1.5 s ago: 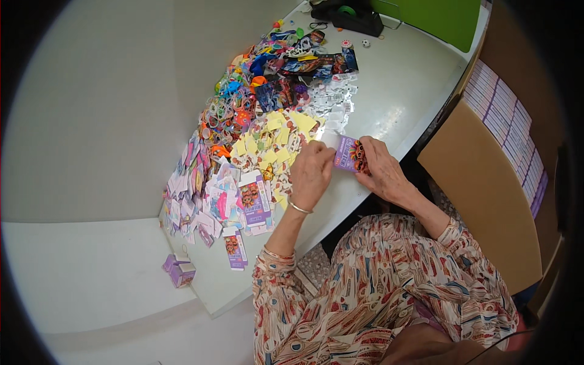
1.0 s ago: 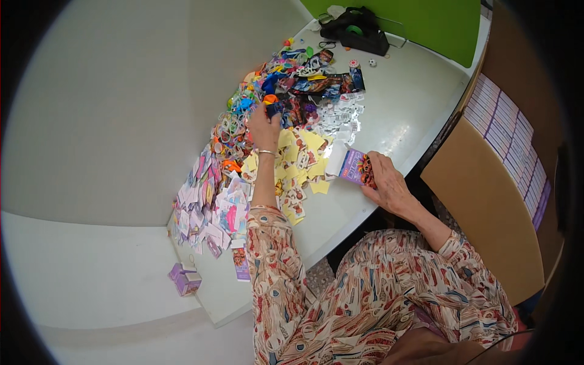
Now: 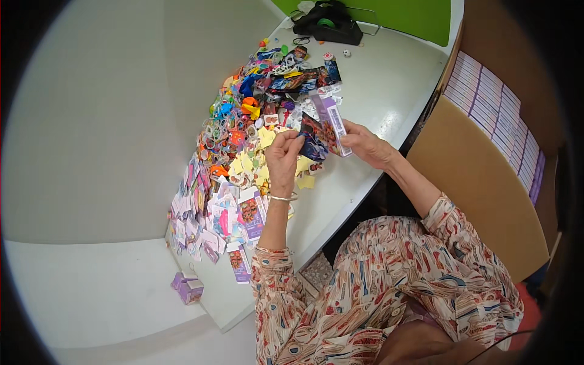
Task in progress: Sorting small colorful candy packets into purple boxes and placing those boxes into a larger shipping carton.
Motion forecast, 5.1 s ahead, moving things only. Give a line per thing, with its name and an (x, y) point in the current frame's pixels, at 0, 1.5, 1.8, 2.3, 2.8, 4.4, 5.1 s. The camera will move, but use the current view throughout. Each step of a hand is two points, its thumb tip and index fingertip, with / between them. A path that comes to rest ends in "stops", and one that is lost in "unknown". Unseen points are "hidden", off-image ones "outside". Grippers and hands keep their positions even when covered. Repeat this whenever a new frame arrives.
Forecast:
purple cartoon candy box: (332, 124) (355, 131) (357, 129) (349, 142) (370, 126) (354, 135) (357, 140)
dark foil packet: (313, 138) (337, 131) (304, 124) (330, 142) hidden hidden hidden
left hand: (301, 138)/(299, 133) (334, 153)/(331, 131) (293, 136)/(293, 127) (325, 145)/(323, 139) (338, 128)/(336, 118) (328, 114)/(329, 112) (354, 137)/(351, 119)
right hand: (341, 138)/(324, 121) (365, 137)/(346, 128) (360, 150)/(364, 116) (359, 159)/(359, 125) (374, 146)/(381, 113) (362, 154)/(366, 122) (358, 156)/(360, 117)

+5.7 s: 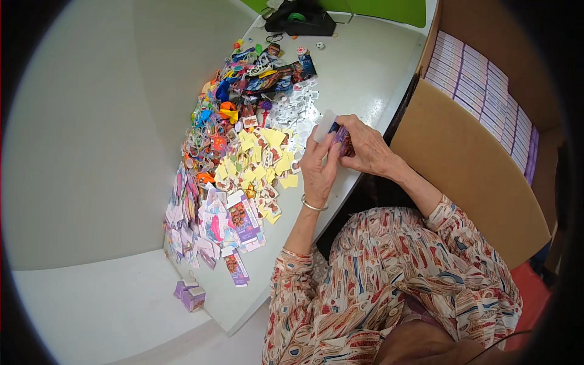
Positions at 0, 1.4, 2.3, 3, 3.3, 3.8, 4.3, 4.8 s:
purple cartoon candy box: (340, 138) (343, 139) (353, 85) (359, 86) stops
purple cartoon candy box: (241, 217) (241, 217) (241, 217) (244, 214) (243, 213) (250, 191) (316, 159) (319, 161)
left hand: (339, 148)/(334, 132) (340, 153)/(338, 130) (249, 197)/(231, 195) (254, 212)/(237, 210) (258, 214)/(234, 210) (266, 197)/(225, 185) (299, 161)/(298, 158) (309, 169)/(293, 151)
right hand: (343, 154)/(341, 120) (343, 159)/(344, 114) (345, 111)/(348, 70) (315, 207)/(306, 177) (310, 211)/(304, 180) (283, 199)/(284, 186) (313, 173)/(323, 139) (319, 180)/(331, 152)

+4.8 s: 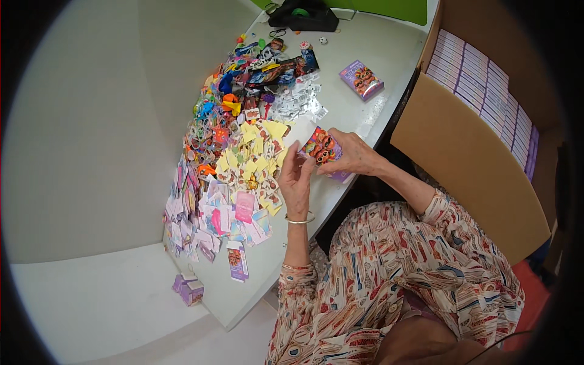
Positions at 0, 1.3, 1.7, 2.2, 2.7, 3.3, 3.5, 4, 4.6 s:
purple cartoon candy box: (322, 150) (331, 169) (334, 167) (336, 165) (334, 166) (335, 170) (338, 172) (338, 173) (324, 170)
left hand: (312, 160)/(296, 143) (330, 185)/(310, 146) (332, 184)/(321, 155) (320, 160)/(319, 152) (318, 165)/(317, 155) (321, 168)/(319, 155) (326, 170)/(324, 157) (328, 170)/(325, 157) (316, 162)/(320, 157)
right hand: (321, 171)/(333, 145) (343, 193)/(326, 147) (342, 191)/(327, 146) (341, 187)/(333, 143) (341, 186)/(333, 143) (341, 188)/(332, 148) (344, 192)/(332, 150) (346, 193)/(334, 152) (329, 188)/(323, 145)

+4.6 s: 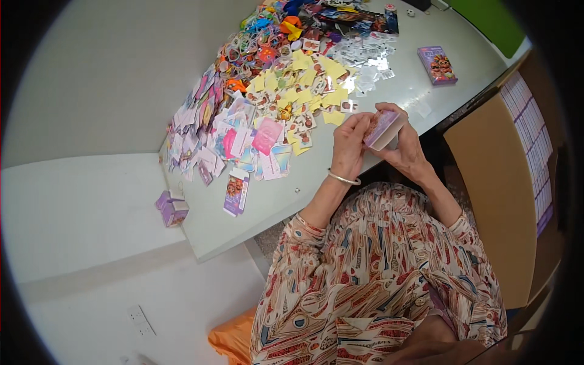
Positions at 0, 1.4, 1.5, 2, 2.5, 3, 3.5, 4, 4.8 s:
purple cartoon candy box: (383, 129) (394, 123) (395, 123) (389, 121) (389, 122) (395, 124) (388, 123) (387, 124) (458, 91)
pink card: (267, 135) (405, 113) (405, 115) (395, 123) (394, 124) (393, 124) (392, 124) (393, 125) hidden
yellow-backed cartoon sticker: (349, 106) (349, 106) (349, 106) (349, 106) (350, 97) (399, 118) (408, 134) hidden hidden
left hand: (367, 118)/(372, 115) (383, 112)/(392, 100) (387, 110)/(392, 99) (338, 106)/(343, 101) (342, 99)/(345, 95) (379, 110)/(384, 100) (399, 154)/(406, 143) (384, 123)/(390, 111) (417, 140)/(420, 129)
right hand: (371, 150)/(383, 105) (386, 141)/(404, 106) (385, 142)/(404, 106) (385, 143)/(402, 105) (385, 144)/(402, 106) (383, 143)/(402, 106) (381, 140)/(400, 107) (380, 142)/(400, 108) (439, 105)/(464, 88)

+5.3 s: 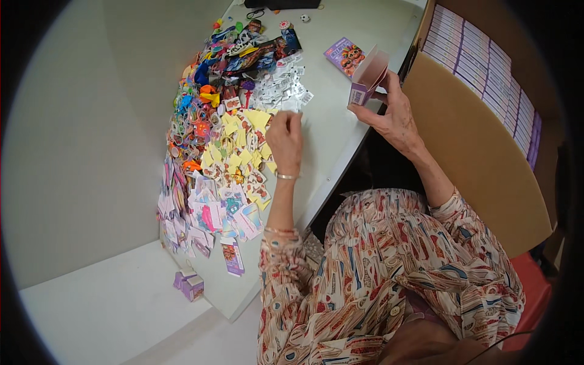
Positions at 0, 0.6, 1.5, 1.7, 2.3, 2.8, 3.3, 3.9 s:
purple cartoon candy box: (368, 78) (356, 91) (326, 114) (331, 122) (317, 122) (329, 137) (329, 135) (320, 131)
pink card: hidden hidden (327, 113) (324, 115) (315, 121) (330, 138) (326, 135) (321, 132)
small silver packet: hidden hidden (311, 107) (304, 110) (281, 119) (295, 139) (312, 142) hidden
left hand: (299, 116)/(297, 121) (303, 98)/(301, 96) (303, 112)/(302, 109) (313, 126)/(313, 119) (274, 115)/(278, 113) (285, 139)/(281, 136) (304, 147)/(301, 139) (300, 140)/(299, 125)
right hand: (355, 106)/(374, 70) (349, 121)/(365, 80) (333, 137)/(340, 96) (331, 144)/(332, 106) (328, 144)/(330, 106) (325, 155)/(331, 112) (324, 155)/(330, 113) (322, 151)/(327, 112)

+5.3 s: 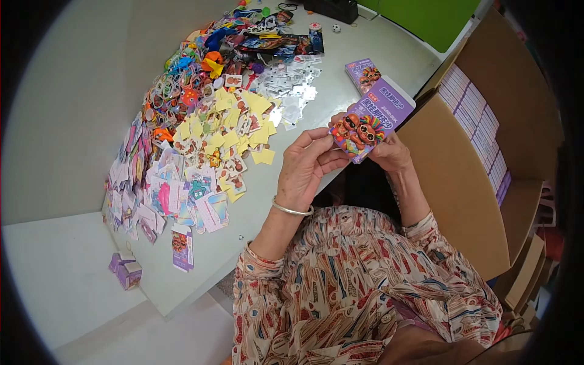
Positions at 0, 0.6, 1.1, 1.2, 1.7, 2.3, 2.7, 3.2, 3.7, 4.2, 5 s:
purple cartoon candy box: (368, 124) (352, 142) (373, 122) (363, 124) (327, 124) (312, 127) (301, 135) (298, 143) (300, 143) hidden hidden
pink card: hidden hidden hidden hidden (330, 124) (315, 126) (306, 135) (302, 144) (305, 144) hidden hidden
orange toy in clear packet: (189, 98) (189, 98) (189, 98) (189, 98) (189, 98) (189, 98) (189, 98) (189, 98) (187, 104) (191, 115) (201, 133)
left hand: (326, 137)/(331, 131) (329, 139)/(335, 130) (329, 143)/(327, 135) (324, 135)/(324, 127) (236, 145)/(230, 137) (195, 163)/(183, 158) (176, 147)/(165, 143) (187, 99)/(176, 103) (176, 112)/(177, 115) (186, 122)/(184, 117) (190, 135)/(192, 130)
right hand: (375, 153)/(349, 114) (346, 169)/(338, 126) (358, 144)/(368, 113) (351, 145)/(360, 114) (323, 149)/(336, 109) (310, 152)/(324, 113) (303, 159)/(315, 119) (303, 163)/(310, 125) (302, 164)/(312, 126) unknown

